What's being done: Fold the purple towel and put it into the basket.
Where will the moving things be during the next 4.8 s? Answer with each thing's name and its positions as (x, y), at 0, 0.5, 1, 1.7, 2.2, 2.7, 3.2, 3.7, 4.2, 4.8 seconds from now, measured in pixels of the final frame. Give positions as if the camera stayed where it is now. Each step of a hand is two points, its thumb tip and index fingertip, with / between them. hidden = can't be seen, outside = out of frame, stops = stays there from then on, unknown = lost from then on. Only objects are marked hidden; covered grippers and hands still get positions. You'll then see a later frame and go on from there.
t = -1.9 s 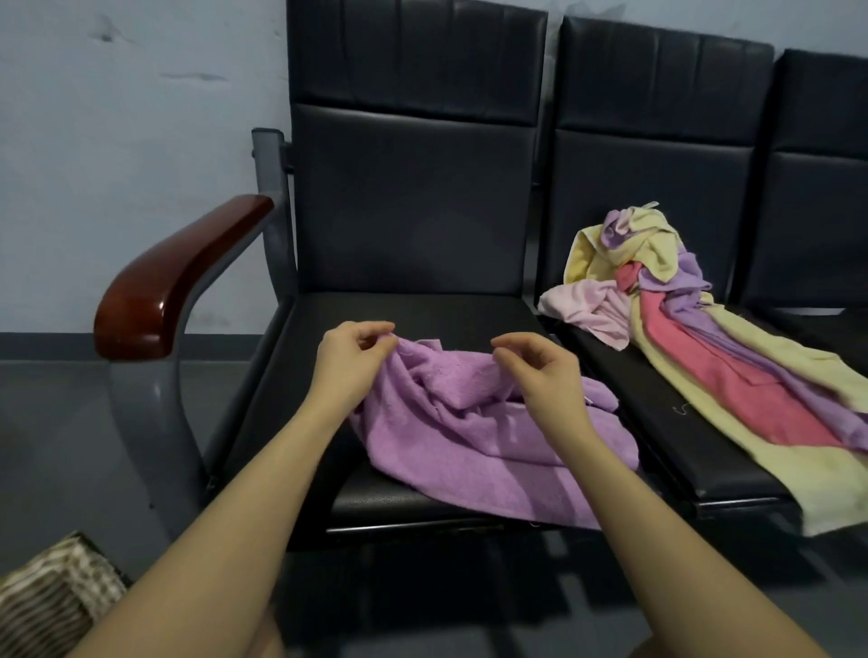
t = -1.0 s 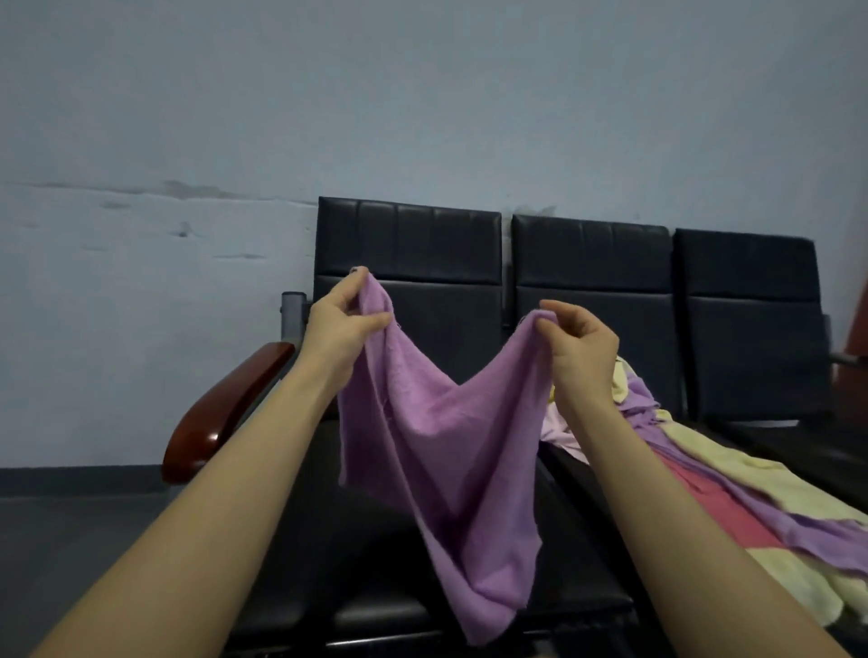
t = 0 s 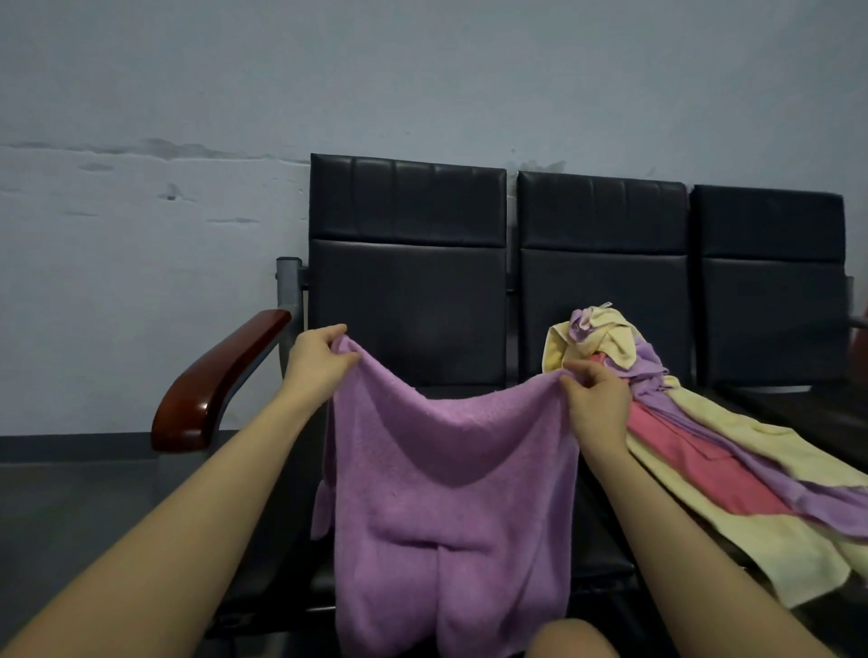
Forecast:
purple towel: (450, 509) (444, 519) (450, 402) (450, 437) (434, 452) (441, 494) (439, 512) (432, 522) (438, 502) (456, 514)
left hand: (354, 351)/(342, 325) (333, 358)/(337, 362) (362, 273)/(364, 276) (353, 394)/(354, 398) (403, 445)/(396, 428) (412, 488)/(405, 467) (369, 428)/(367, 420) (351, 432)/(341, 431) (356, 406)/(357, 405) (381, 415)/(383, 410)
right hand: (565, 373)/(563, 360) (554, 390)/(548, 391) (543, 298)/(540, 289) (538, 409)/(536, 407) (474, 445)/(473, 427) (480, 484)/(478, 471) (496, 430)/(493, 430) (494, 423)/(495, 426) (520, 405)/(512, 399) (547, 427)/(542, 424)

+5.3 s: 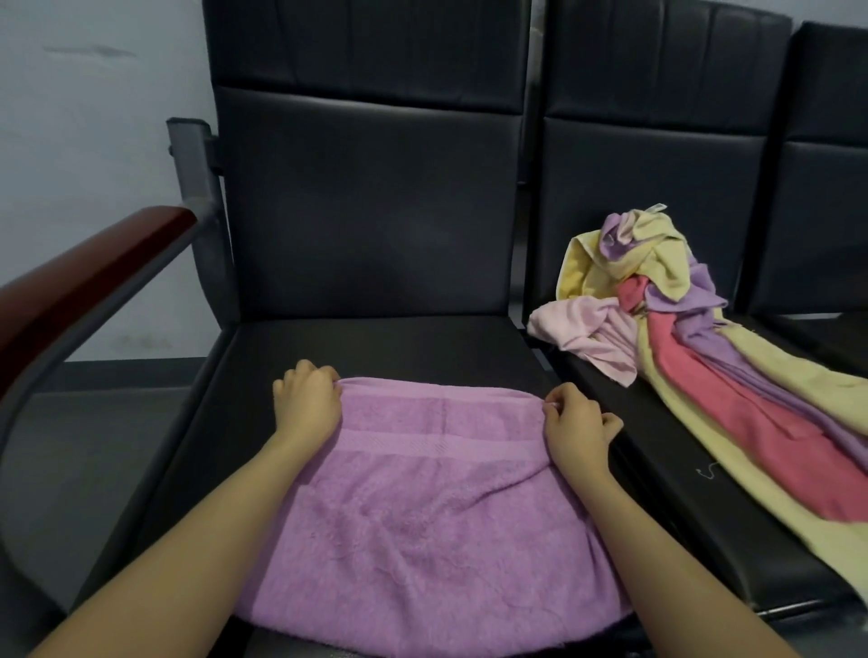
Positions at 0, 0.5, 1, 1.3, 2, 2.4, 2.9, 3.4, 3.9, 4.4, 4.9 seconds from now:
purple towel: (437, 513) (428, 513) (441, 519) (434, 525) (439, 520) (436, 521) (435, 505) (396, 419) (393, 369) (384, 417) (398, 421)
left hand: (333, 376)/(332, 372) (297, 361)/(297, 356) (327, 372)/(324, 360) (334, 368)/(334, 358) (328, 368)/(329, 357) (329, 366)/(330, 355) (292, 343)/(295, 345) (146, 199)/(153, 210) outside outside/(11, 51) (184, 216)/(191, 225)
right hand: (557, 405)/(549, 404) (525, 408)/(521, 414) (545, 389)/(548, 382) (537, 388)/(529, 369) (543, 378)/(540, 378) (541, 389)/(550, 380) (559, 374)/(554, 372) (624, 266)/(616, 243) (787, 105)/(744, 80) (742, 156)/(718, 135) (610, 253)/(593, 243)

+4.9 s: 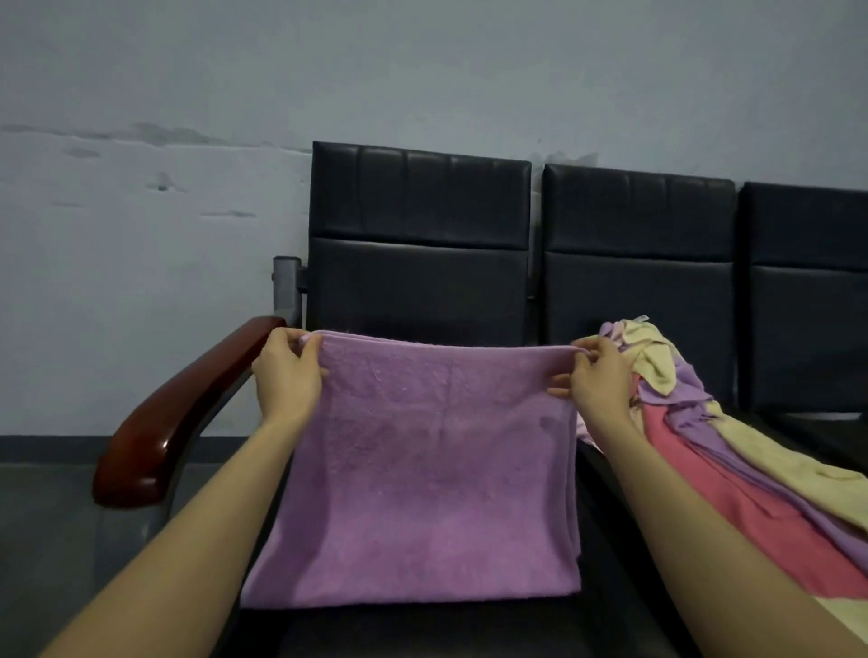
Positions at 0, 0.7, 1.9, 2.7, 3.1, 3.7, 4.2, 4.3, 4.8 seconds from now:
purple towel: (431, 472) (442, 363) (446, 496) (436, 519) (426, 564) (407, 564) (446, 563) (468, 558) (485, 558)
left hand: (310, 331)/(310, 335) (312, 301)/(312, 305) (332, 429)/(327, 418) (401, 502)/(394, 475) (368, 517)/(362, 495) (312, 495)/(319, 479) (424, 461)/(428, 442) (453, 463)/(458, 444) (477, 476)/(477, 465)
right hand: (582, 356)/(570, 349) (594, 316)/(585, 305) (544, 429)/(535, 420) (453, 503)/(451, 476) (437, 540)/(438, 516) (402, 539)/(395, 508) (485, 517)/(480, 507) (508, 528)/(501, 518) (512, 499)/(514, 483)

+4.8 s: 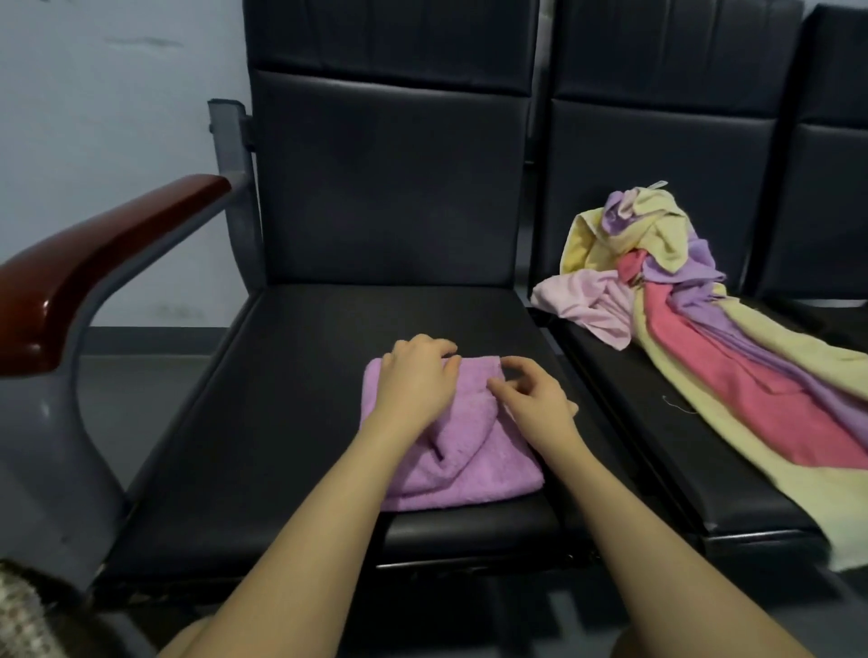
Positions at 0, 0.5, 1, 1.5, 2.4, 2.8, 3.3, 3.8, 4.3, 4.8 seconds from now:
purple towel: (458, 434) (437, 419) (418, 409) (428, 418) (428, 417) (428, 414) (433, 407) (428, 382) (426, 375) (419, 381)
left hand: (453, 350)/(454, 340) (396, 387)/(404, 367) (398, 417)/(390, 380) (383, 453)/(387, 438) (381, 468)/(386, 417) (375, 449)/(383, 405) (379, 371)/(361, 345) (375, 330)/(360, 317) (367, 347)/(358, 334) (355, 344)/(347, 334)
right hand: (491, 375)/(495, 360) (485, 374)/(477, 371) (418, 388)/(405, 372) (479, 426)/(473, 418) (480, 456)/(479, 446) (492, 460)/(486, 441) (496, 386)/(499, 367) (476, 350)/(484, 342) (477, 354)/(478, 341) (480, 350)/(483, 325)

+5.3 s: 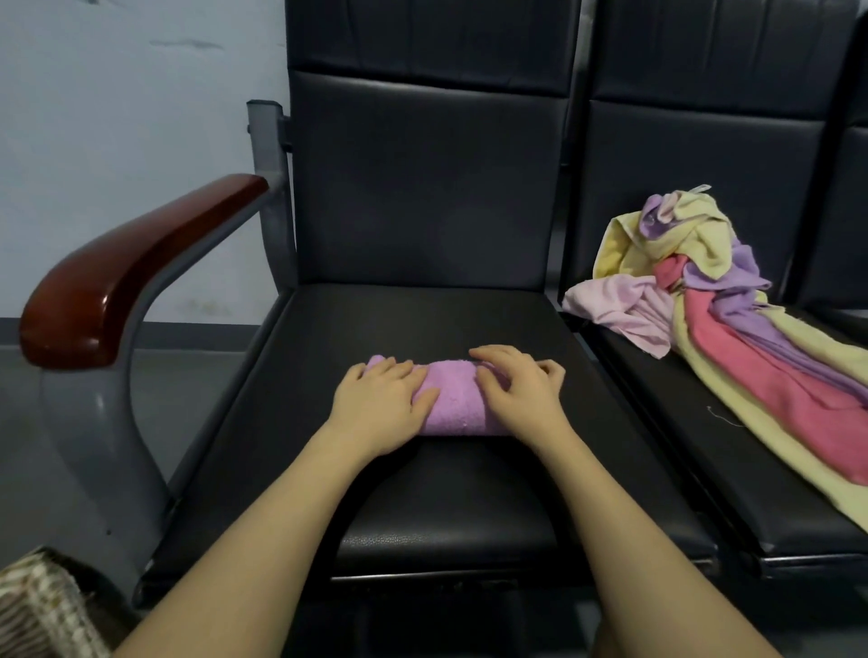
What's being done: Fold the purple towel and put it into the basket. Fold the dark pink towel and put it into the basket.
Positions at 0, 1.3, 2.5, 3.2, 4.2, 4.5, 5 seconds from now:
purple towel: (453, 397) (431, 428) outside outside outside outside outside
left hand: (433, 381)/(427, 358) (387, 396)/(385, 367) outside outside outside outside (59, 442)/(85, 405)
right hand: (482, 366)/(466, 352) (473, 427)/(458, 397) outside outside outside outside (216, 395)/(215, 374)

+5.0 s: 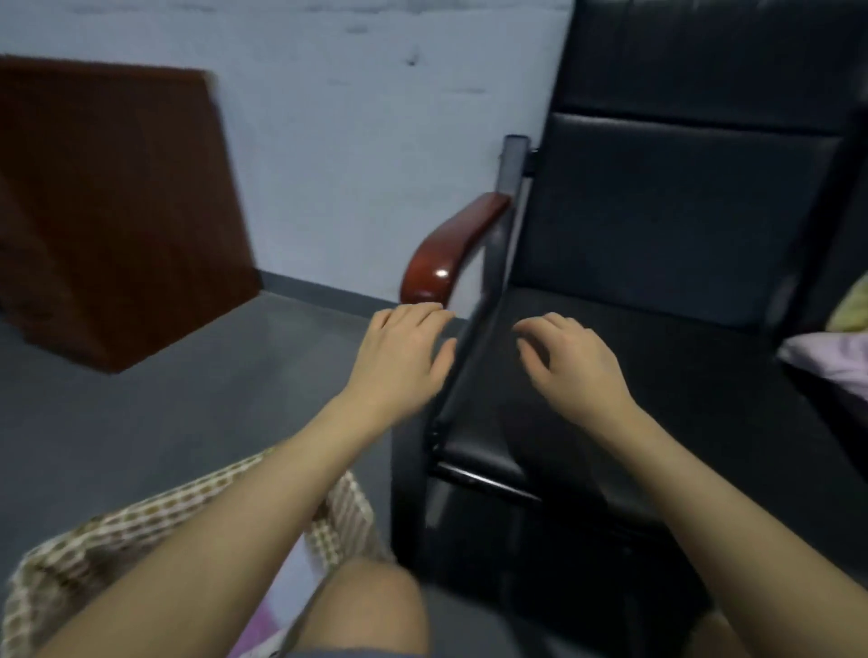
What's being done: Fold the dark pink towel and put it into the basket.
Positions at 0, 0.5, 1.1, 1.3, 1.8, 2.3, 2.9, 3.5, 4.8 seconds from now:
dark pink towel: outside outside outside outside outside outside outside outside (756, 481)
left hand: (451, 344)/(444, 329) outside outside outside outside outside outside outside (748, 416)/(726, 405)
right hand: (520, 342)/(514, 329) outside outside outside outside outside outside outside (806, 455)/(795, 437)

